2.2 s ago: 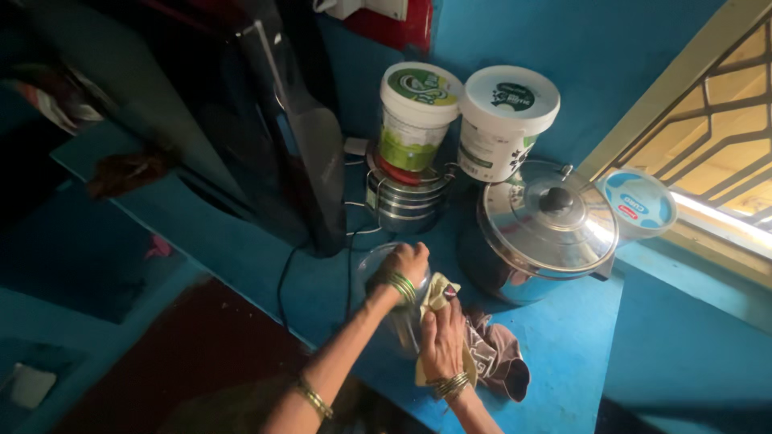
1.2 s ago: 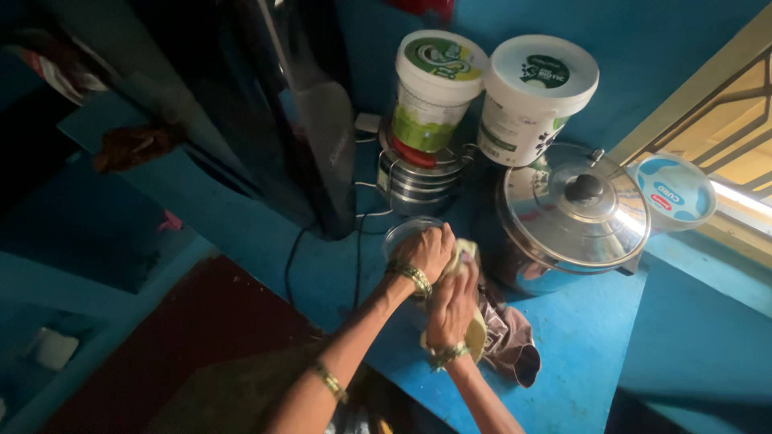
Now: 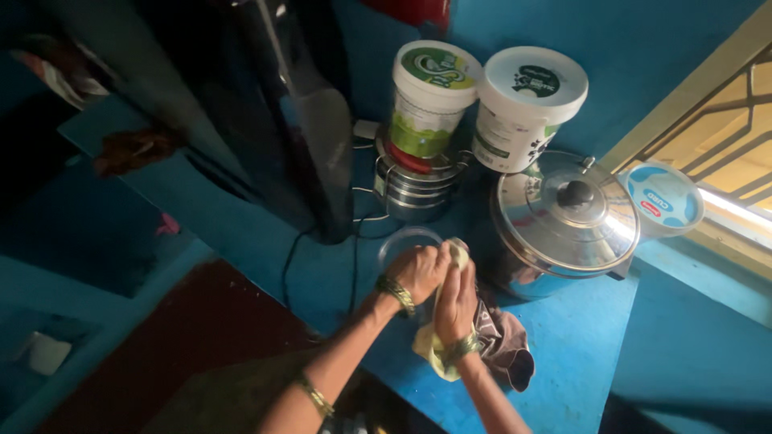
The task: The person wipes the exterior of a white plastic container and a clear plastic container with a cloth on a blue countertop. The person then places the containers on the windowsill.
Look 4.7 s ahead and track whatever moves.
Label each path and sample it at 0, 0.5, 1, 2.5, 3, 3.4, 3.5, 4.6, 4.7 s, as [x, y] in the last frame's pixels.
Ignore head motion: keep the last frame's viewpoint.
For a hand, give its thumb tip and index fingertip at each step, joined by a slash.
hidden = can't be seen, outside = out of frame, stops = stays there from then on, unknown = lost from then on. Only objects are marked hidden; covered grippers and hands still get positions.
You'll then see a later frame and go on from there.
clear plastic container: [414, 272] [417, 265] [389, 270] [407, 280] [402, 282] [409, 276] [409, 275] [424, 267] [421, 270]
left hand: [446, 256]/[439, 256] [449, 241]/[436, 257] [420, 233]/[415, 255] [407, 242]/[407, 276] [422, 235]/[415, 249] [443, 259]/[436, 258] [443, 255]/[432, 263] [396, 233]/[404, 253] [403, 235]/[410, 257]
right hand: [456, 274]/[453, 253] [450, 284]/[452, 257] [429, 313]/[438, 287] [468, 298]/[474, 276] [454, 296]/[456, 282] [446, 272]/[446, 250] [450, 259]/[449, 240] [496, 265]/[482, 259] [497, 271]/[470, 257]

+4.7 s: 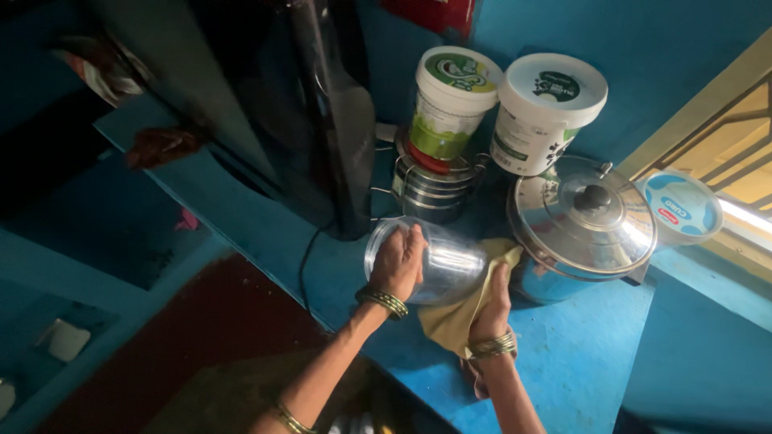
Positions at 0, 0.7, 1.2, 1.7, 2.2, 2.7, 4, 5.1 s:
clear plastic container: [432, 262] [425, 256] [440, 265] [443, 261] [455, 263] [452, 262] [447, 271] [457, 272]
yellow and brown cloth: [468, 307] [468, 330] [523, 284] [462, 274] [456, 300] [513, 322] [443, 311] [447, 335]
left hand: [416, 226]/[421, 249] [462, 268]/[450, 265] [429, 268]/[427, 274] [445, 251]/[443, 230] [482, 258]/[476, 238] [462, 240]/[461, 226] [465, 263]/[482, 252] [478, 266]/[492, 245]
right hand: [506, 268]/[480, 254] [480, 274]/[472, 289] [552, 248]/[540, 238] [442, 277]/[447, 267] [440, 291]/[441, 283] [554, 285]/[534, 277] [444, 337]/[442, 294] [455, 327]/[458, 305]

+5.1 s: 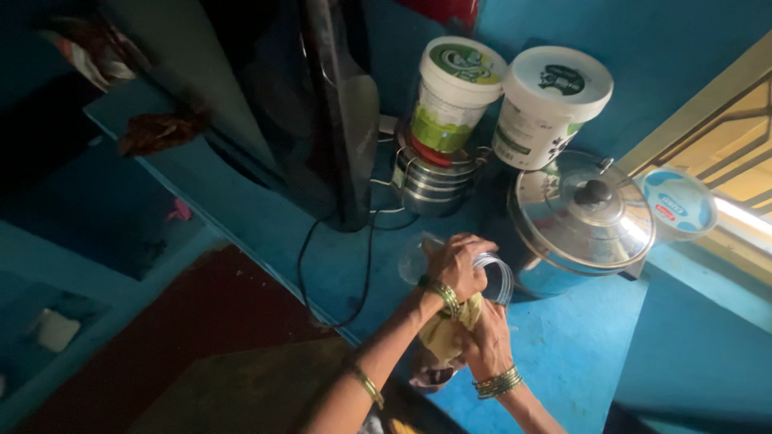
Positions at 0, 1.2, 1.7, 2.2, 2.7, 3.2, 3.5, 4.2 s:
clear plastic container: [458, 272] [448, 277] [435, 276] [439, 274] [437, 275] [440, 281] stops
yellow and brown cloth: [449, 335] [458, 292] [469, 302] [471, 302] [474, 304] stops
left hand: [479, 266]/[493, 246] [474, 255]/[471, 254] [487, 259]/[482, 258] [478, 254]/[476, 253] [484, 269]/[480, 266] [485, 275]/[482, 273] [487, 270]/[483, 269] [483, 270]/[482, 266]
right hand: [456, 327]/[459, 305] [443, 305]/[444, 290] [441, 274]/[430, 271] [438, 264]/[428, 262] [447, 280]/[436, 278] [468, 266]/[456, 259] [481, 268]/[472, 260] [477, 260]/[468, 253]

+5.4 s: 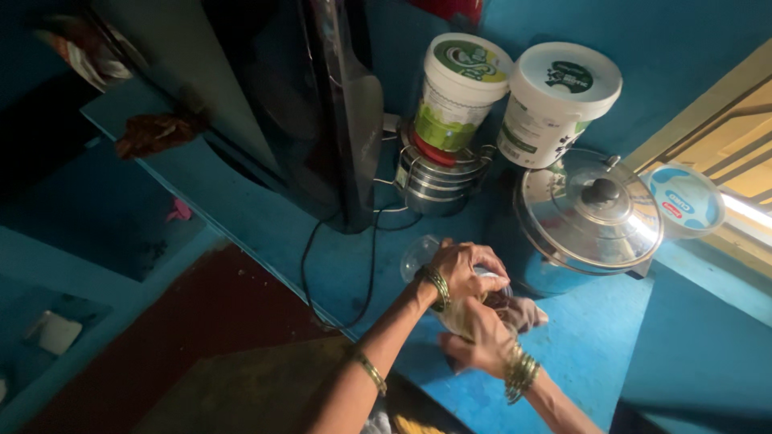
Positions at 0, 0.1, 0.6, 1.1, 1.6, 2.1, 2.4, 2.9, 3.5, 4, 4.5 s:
yellow and brown cloth: [473, 316] [479, 310] [478, 312] [474, 319] [478, 316] [478, 308] [526, 328] [463, 296] [480, 300] [482, 301] [477, 296]
left hand: [503, 283]/[500, 277] [500, 279]/[498, 273] [482, 288]/[501, 276] [484, 289]/[496, 271] [484, 284]/[493, 265] [463, 261]/[477, 241] [446, 258]/[468, 241] [465, 255]/[462, 231] [485, 255]/[478, 239] [492, 265]/[490, 250] [489, 258]/[486, 245]
right hand: [454, 345]/[448, 315] [458, 340]/[451, 317] [464, 349]/[455, 322] [459, 345]/[453, 327] [456, 340]/[452, 321] [480, 346]/[472, 319] [548, 329]/[549, 310] [479, 286]/[484, 257] [473, 283]/[473, 266] [486, 256]/[469, 243] [487, 248]/[474, 237]

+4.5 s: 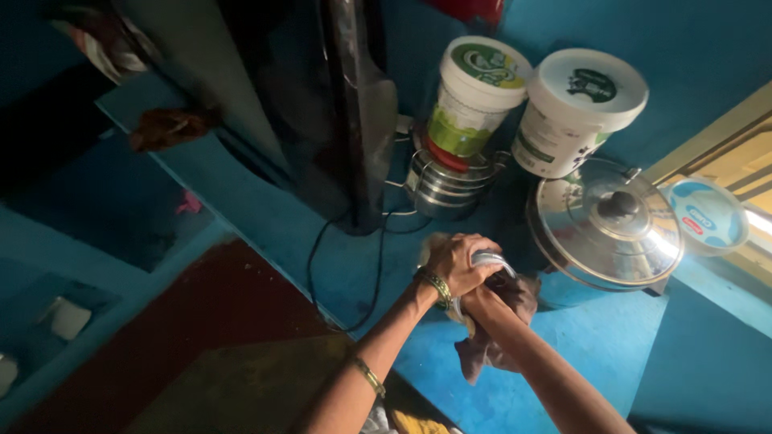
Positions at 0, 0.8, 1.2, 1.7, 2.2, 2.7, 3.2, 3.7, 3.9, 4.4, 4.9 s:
clear plastic container: [464, 277] [461, 278] [466, 280] [481, 284] [471, 272] [442, 262] [442, 256] [463, 274] [456, 275] [472, 273] [468, 279]
yellow and brown cloth: [485, 304] [486, 300] [490, 317] [499, 314] [491, 345] [517, 358] [492, 310] [484, 306] [481, 326] [508, 314] [514, 334]
left hand: [500, 268]/[499, 254] [492, 266]/[493, 251] [502, 275]/[502, 261] [502, 272]/[510, 262] [465, 244]/[470, 228] [487, 275]/[500, 244] [472, 232]/[463, 240] [481, 260]/[479, 260] [477, 235]/[472, 256] [454, 229]/[449, 259] [412, 238]/[418, 259]
right hand: [499, 256]/[486, 244] [446, 269]/[444, 250] [470, 287]/[464, 273] [478, 315]/[473, 310] [530, 357]/[516, 336] [553, 324]/[549, 311] [499, 297]/[510, 267] [489, 239]/[486, 226] [474, 286]/[489, 261] [511, 298]/[512, 287] [541, 305]/[549, 254]

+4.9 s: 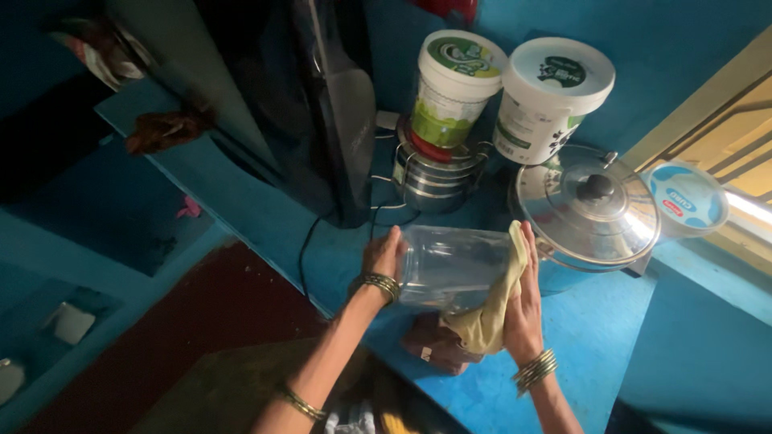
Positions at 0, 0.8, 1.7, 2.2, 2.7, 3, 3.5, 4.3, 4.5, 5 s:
clear plastic container: [452, 266] [451, 245] [424, 252] [421, 274] [428, 274] [446, 260] [482, 277] [435, 252] [453, 269] [455, 285]
yellow and brown cloth: [489, 311] [433, 342] [449, 261] [457, 297] [475, 303] [481, 293] [472, 288] [535, 340] [519, 300] [457, 334]
left hand: [396, 230]/[403, 250] [402, 207]/[411, 229] [441, 243]/[435, 260] [459, 240]/[436, 246] [420, 233]/[416, 253] [391, 229]/[406, 244] [414, 238]/[423, 257] [436, 276]/[439, 278] [432, 279]/[442, 281] [464, 264]/[481, 252]
right hand: [511, 281]/[519, 234] [460, 326]/[466, 311] [451, 233]/[455, 220] [463, 285]/[468, 262] [485, 274]/[482, 279] [481, 295]/[504, 273] [501, 279]/[479, 265] [567, 324]/[548, 299] [541, 281]/[554, 243] [448, 289]/[438, 278]

